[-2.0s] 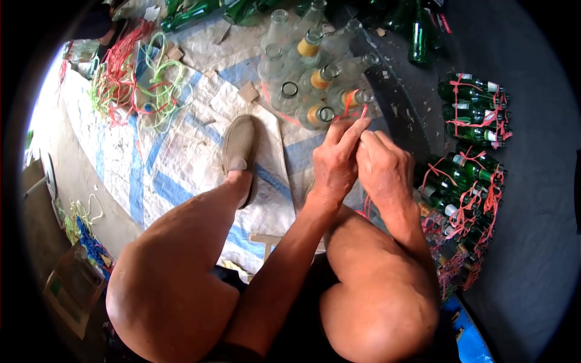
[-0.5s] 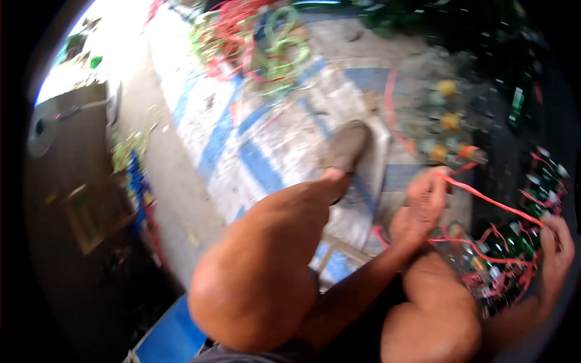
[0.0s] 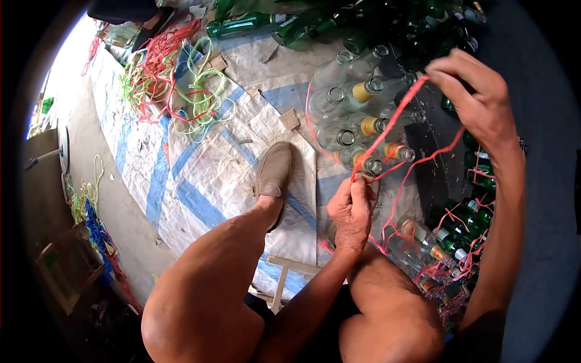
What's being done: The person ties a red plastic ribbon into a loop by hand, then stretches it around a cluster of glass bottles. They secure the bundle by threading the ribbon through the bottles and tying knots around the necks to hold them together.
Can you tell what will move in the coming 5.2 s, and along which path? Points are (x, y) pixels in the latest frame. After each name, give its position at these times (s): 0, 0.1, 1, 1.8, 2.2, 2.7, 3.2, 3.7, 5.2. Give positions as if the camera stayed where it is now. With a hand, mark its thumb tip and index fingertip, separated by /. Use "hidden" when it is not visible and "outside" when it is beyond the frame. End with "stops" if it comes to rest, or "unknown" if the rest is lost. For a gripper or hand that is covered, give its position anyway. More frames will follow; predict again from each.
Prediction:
red plastic ribbon: (392, 123) (377, 114) (326, 101) (325, 101) (324, 99) (322, 100) (319, 102) (324, 111) (328, 116)
left hand: (358, 177)/(369, 181) (355, 175)/(367, 181) (342, 162)/(356, 174) (341, 159)/(356, 173) (343, 155)/(355, 171) (341, 157)/(355, 172) (394, 185)/(383, 157) (407, 159)/(398, 141) (407, 157)/(401, 142)
right hand: (438, 76)/(440, 76) (407, 55)/(411, 54) (340, 44)/(355, 37) (362, 41)/(370, 47) (386, 52)/(387, 60) (420, 96)/(413, 99) (425, 136)/(420, 138) (419, 146)/(417, 146) (413, 169)/(417, 162)

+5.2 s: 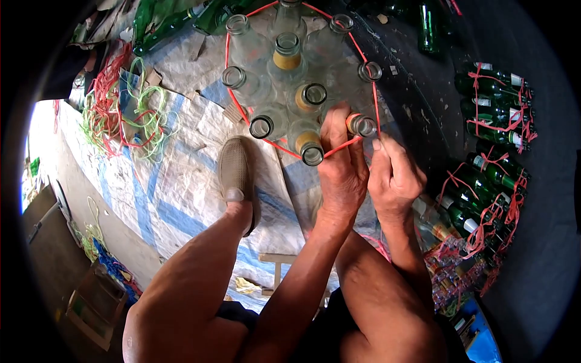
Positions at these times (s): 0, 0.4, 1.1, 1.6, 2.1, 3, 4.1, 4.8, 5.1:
left hand: (364, 128)/(350, 109) (359, 130)/(350, 111) (360, 127)/(353, 112) (357, 135)/(350, 115) (361, 145)/(350, 127) (352, 131)/(348, 115) (354, 166)/(347, 146) (351, 152)/(350, 148) (349, 152)/(346, 151)
right hand: (380, 142)/(383, 132) (370, 150)/(372, 138) (370, 160)/(370, 149) (357, 163)/(361, 164) (350, 133)/(345, 129) (359, 104)/(374, 103) (371, 160)/(371, 161) (409, 186)/(403, 193) (405, 348)/(424, 326)

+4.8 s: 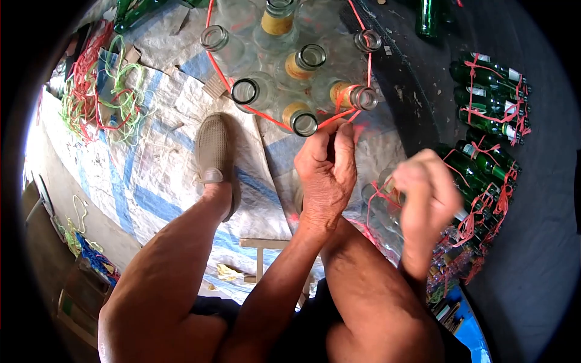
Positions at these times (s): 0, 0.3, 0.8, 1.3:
left hand: (345, 128)/(343, 124) (342, 127)/(339, 127) (338, 127)/(337, 123) (334, 132)/(329, 133)
right hand: (411, 167)/(404, 176) (431, 361)/(447, 332) outside (364, 132)/(345, 113)

